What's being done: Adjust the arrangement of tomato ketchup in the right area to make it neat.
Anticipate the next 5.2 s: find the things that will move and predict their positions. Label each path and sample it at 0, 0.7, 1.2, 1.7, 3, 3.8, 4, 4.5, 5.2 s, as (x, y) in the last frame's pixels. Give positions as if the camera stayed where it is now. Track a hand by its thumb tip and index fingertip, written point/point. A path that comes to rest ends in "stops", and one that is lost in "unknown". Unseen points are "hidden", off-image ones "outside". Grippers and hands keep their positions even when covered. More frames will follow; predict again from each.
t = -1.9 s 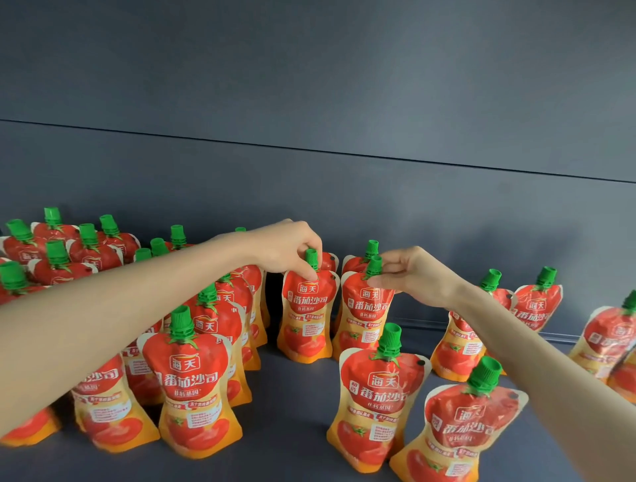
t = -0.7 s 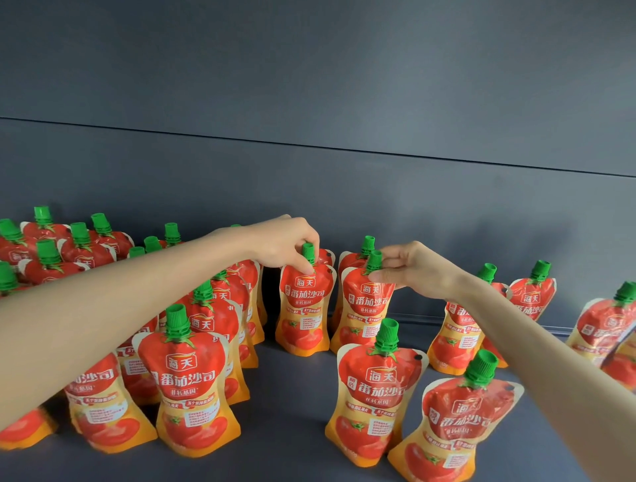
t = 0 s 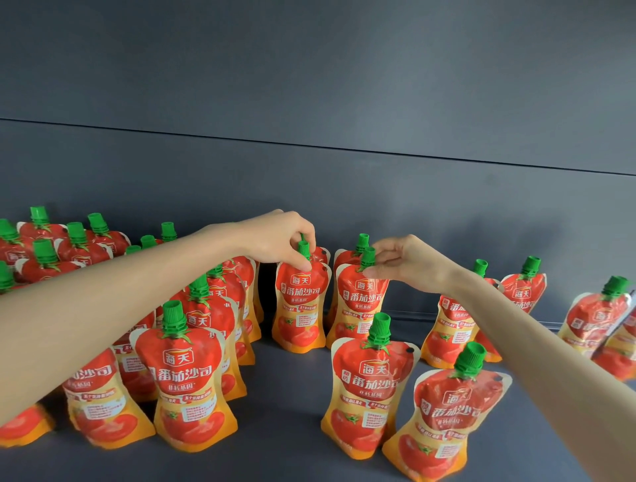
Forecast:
red ketchup pouch with green cap: (300, 302) (296, 271) stops
red ketchup pouch with green cap: (359, 302) (359, 272) stops
red ketchup pouch with green cap: (367, 394) (367, 394) (345, 394) (301, 363) (300, 320) stops
red ketchup pouch with green cap: (447, 418) (447, 418) (428, 419) (364, 385) (364, 326) stops
left hand: (315, 266)/(316, 251) (394, 323)/(387, 301) (360, 362)/(355, 340) (315, 396)/(281, 346) (309, 359)/(267, 325) (302, 359)/(267, 331) stops
right hand: (363, 271)/(360, 259) (449, 315)/(427, 315) (428, 383)/(436, 358) (349, 394)/(374, 366) (341, 367)/(374, 339) (346, 364)/(370, 335) (348, 365)/(370, 337) (352, 368)/(367, 339) (355, 368)/(372, 337)

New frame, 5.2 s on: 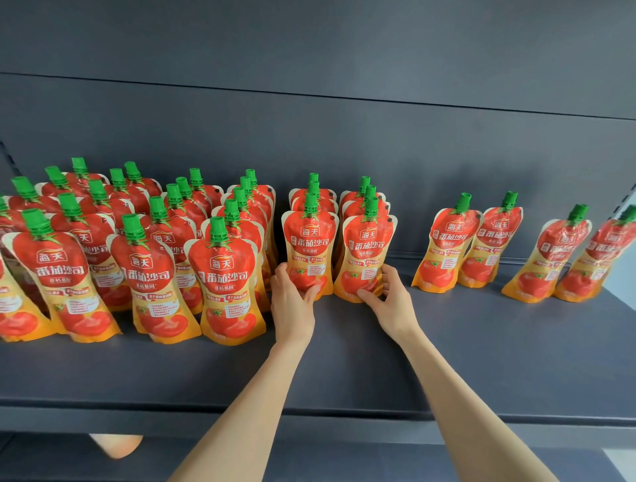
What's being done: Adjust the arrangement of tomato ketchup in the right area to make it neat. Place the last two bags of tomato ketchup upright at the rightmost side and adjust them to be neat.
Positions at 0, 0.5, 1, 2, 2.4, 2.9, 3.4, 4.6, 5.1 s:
red ketchup pouch with green cap: (309, 249) (310, 249) (305, 232) stops
red ketchup pouch with green cap: (365, 252) (363, 253) (362, 234) stops
red ketchup pouch with green cap: (448, 247) (448, 247) (448, 247) (467, 260) (441, 270) (372, 284) (310, 282) (309, 268) (310, 267)
red ketchup pouch with green cap: (491, 244) (491, 244) (491, 244) (485, 259) (479, 262) (423, 281) (369, 284) (371, 270) (367, 270)
left hand: (319, 280)/(288, 261) (318, 289)/(285, 262) (420, 255)/(412, 241) (471, 210)/(459, 197) (456, 273)/(428, 254) (387, 284)/(361, 259) (324, 283)/(306, 265) (317, 299)/(286, 276) (316, 298)/(288, 278)
right hand: (359, 286)/(373, 264) (363, 290)/(382, 266) (474, 268)/(470, 264) (499, 211)/(497, 192) (485, 262)/(490, 259) (427, 278)/(430, 273) (365, 281)/(373, 274) (358, 306)/(378, 281) (357, 305)/(376, 280)

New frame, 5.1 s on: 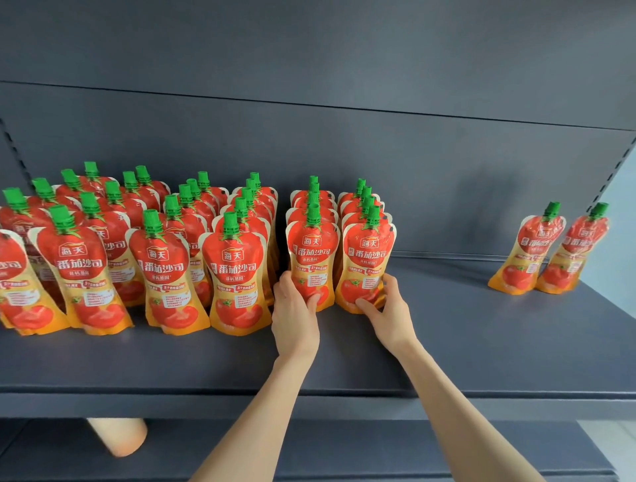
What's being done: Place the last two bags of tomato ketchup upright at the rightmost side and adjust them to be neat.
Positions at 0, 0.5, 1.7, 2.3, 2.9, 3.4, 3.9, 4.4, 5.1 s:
red ketchup pouch with green cap: (312, 260) (311, 260) (303, 236) stops
red ketchup pouch with green cap: (365, 264) (364, 264) (361, 244) stops
red ketchup pouch with green cap: (531, 252) (531, 252) (531, 252) (531, 252) (550, 249) (578, 359) (363, 421) (306, 332) (311, 286)
red ketchup pouch with green cap: (574, 252) (574, 252) (574, 252) (575, 252) (590, 251) (584, 331) (429, 378) (382, 326) (372, 289)
left hand: (318, 290)/(291, 271) (317, 290)/(288, 270) (501, 258)/(499, 249) (564, 211)/(537, 194) (571, 230)/(561, 229) (617, 326)/(596, 316) (386, 385)/(360, 353) (317, 303)/(304, 287) (324, 312)/(294, 282)
right hand: (356, 296)/(373, 274) (355, 296)/(372, 275) (585, 267)/(578, 262) (597, 217)/(599, 206) (610, 226)/(606, 227) (622, 301)/(611, 302) (445, 350)/(445, 341) (383, 294)/(390, 295) (350, 315)/(368, 292)

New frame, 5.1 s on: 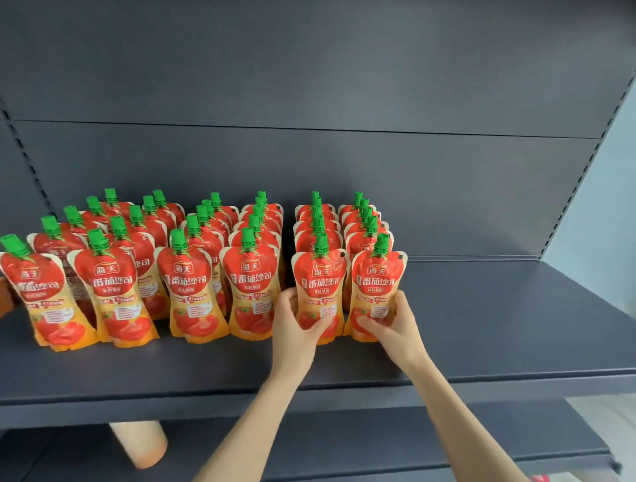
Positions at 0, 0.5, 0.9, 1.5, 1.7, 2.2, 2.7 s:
left hand: (334, 313)/(306, 288) (324, 314)/(299, 293) (323, 317)/(295, 297) (323, 316)/(298, 298) (324, 316)/(298, 297) (322, 316)/(298, 297) (322, 318)/(293, 297)

